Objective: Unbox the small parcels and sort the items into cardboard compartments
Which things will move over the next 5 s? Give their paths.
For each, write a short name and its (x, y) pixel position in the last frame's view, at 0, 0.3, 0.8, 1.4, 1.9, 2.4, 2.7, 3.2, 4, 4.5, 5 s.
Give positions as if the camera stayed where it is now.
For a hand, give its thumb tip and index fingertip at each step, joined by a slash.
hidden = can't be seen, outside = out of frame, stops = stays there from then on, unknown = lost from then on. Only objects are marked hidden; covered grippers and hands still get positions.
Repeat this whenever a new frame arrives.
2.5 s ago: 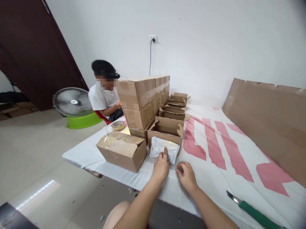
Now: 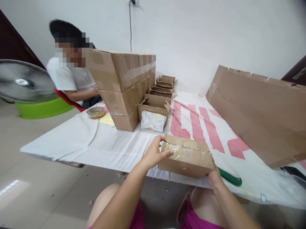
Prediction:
small taped cardboard parcel: (185, 157) (184, 155) (183, 155) (177, 157) (181, 157) (183, 155) (183, 155) (183, 155) (183, 155) (183, 156) (184, 160)
green utility knife: (228, 176) (226, 167) (225, 154) (197, 149) (215, 155) (231, 157) (229, 158) (225, 163) (218, 175) stops
left hand: (172, 150)/(167, 141) (169, 143)/(171, 142) (169, 145)/(170, 143) (169, 146)/(170, 143) (170, 147)/(171, 144) (170, 146)/(171, 143) (170, 147)/(171, 143) (170, 146)/(171, 142) (163, 141)/(170, 147) (171, 155)/(173, 163) (175, 176)/(178, 159)
right hand: (210, 155)/(201, 152) (212, 161)/(211, 156) (224, 154)/(220, 147) (188, 150)/(177, 143) (204, 154)/(191, 148) (222, 156)/(206, 148) (226, 156)/(218, 148) (214, 168)/(210, 162) (200, 150)/(198, 144) (198, 154)/(194, 144) (193, 147)/(189, 146)

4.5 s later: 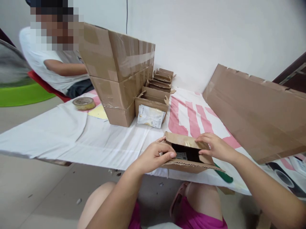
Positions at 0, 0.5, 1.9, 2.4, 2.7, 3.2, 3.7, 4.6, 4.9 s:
left hand: (176, 153)/(177, 161) (178, 175)/(181, 158) (180, 168)/(182, 146) (181, 168)/(183, 147) (181, 168)/(184, 147) (181, 168)/(184, 148) (181, 169)/(184, 149) (180, 165)/(182, 149) (180, 165)/(182, 149)
right hand: (199, 152)/(195, 142) (195, 145)/(190, 144) (186, 143)/(187, 144) (183, 142)/(184, 141) (182, 140)/(184, 140) (180, 135)/(183, 136) (182, 133)/(185, 135) (247, 177)/(245, 177) (243, 188)/(238, 184)

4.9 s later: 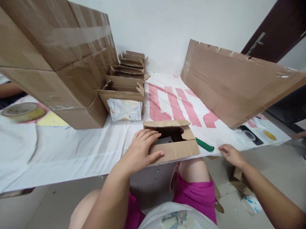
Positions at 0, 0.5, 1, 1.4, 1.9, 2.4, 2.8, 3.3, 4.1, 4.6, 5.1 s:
left hand: (163, 152)/(163, 136) (139, 132)/(142, 131) (157, 148)/(154, 136) (150, 148)/(154, 130) (150, 138)/(155, 135) (160, 152)/(161, 149) (161, 154)/(161, 137) (160, 157)/(157, 125) (159, 158)/(142, 117) (156, 161)/(151, 126) (154, 156)/(152, 149)
right hand: (223, 152)/(218, 150) (220, 142)/(218, 142) (191, 143)/(186, 139) (177, 143)/(174, 144) (175, 138)/(174, 140) (179, 145)/(180, 144) (186, 136)/(186, 125) (177, 137)/(174, 119) (161, 142)/(152, 137) (150, 156)/(140, 141) (163, 141)/(161, 142)

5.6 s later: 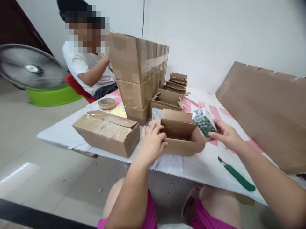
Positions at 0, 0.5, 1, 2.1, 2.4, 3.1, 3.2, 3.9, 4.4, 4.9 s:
small taped cardboard parcel: (178, 135) (159, 125) (160, 125) (160, 125) (160, 125) (160, 125) (160, 125) (160, 125) (164, 121) (167, 118)
small green and white carton: (205, 123) (202, 156) (203, 159) (198, 128) (199, 132) (196, 157) (190, 159) (164, 145) (168, 142) (170, 140)
left hand: (164, 142)/(165, 141) (177, 140)/(183, 136) (194, 161)/(194, 148) (193, 131)/(190, 121) (192, 136)/(191, 128) (186, 168)/(187, 155) (179, 168)/(182, 155) (159, 151)/(156, 139) (165, 147)/(160, 136) (166, 144)/(162, 134)
right hand: (207, 133)/(205, 123) (205, 160)/(203, 150) (205, 167)/(207, 154) (200, 133)/(205, 125) (202, 136)/(204, 127) (200, 161)/(199, 149) (197, 163)/(196, 150) (195, 160)/(192, 156) stops

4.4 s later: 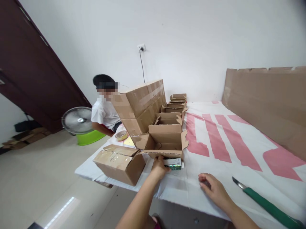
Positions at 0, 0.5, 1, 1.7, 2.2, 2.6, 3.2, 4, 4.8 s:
small taped cardboard parcel: (164, 143) (167, 140) (164, 138) (166, 132) (167, 129) stops
green utility knife: (264, 204) (264, 204) (264, 204) (264, 204) (264, 204) (264, 204) (264, 204) (264, 204) (252, 200)
small green and white carton: (173, 164) (174, 161) (163, 159) (165, 150) (166, 145) stops
small taped cardboard parcel: (120, 164) (120, 164) (120, 164) (120, 164) (120, 164) (120, 164) (120, 164) (170, 171) (175, 197)
left hand: (169, 170)/(164, 159) (170, 167)/(165, 156) (157, 162)/(154, 148) (161, 152)/(158, 146) (173, 160)/(169, 148) (173, 161)/(172, 153) (83, 170)/(79, 165) (151, 163)/(154, 155) (162, 176)/(168, 169)
right hand: (202, 183)/(199, 177) (202, 182)/(199, 177) (202, 183)/(199, 177) (201, 183)/(199, 179) (201, 184)/(198, 179) (202, 182)/(199, 178) (201, 182)/(201, 177) (197, 178)/(197, 166) (254, 201)/(248, 190)

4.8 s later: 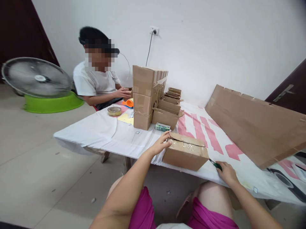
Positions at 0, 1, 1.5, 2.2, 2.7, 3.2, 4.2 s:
green utility knife: (218, 166) (187, 142) (205, 147) (219, 164) (228, 174) (228, 174) hidden
left hand: (172, 142)/(174, 140) (172, 143)/(174, 139) (172, 143)/(173, 139) (172, 143)/(174, 139) (170, 135)/(172, 137) (175, 157)/(173, 131) (174, 159)/(171, 130)
right hand: (218, 167)/(215, 162) (187, 145)/(176, 139) (202, 147)/(190, 143) (210, 159)/(207, 155) (208, 161)/(208, 157) (211, 163)/(208, 157) (179, 154)/(176, 147)

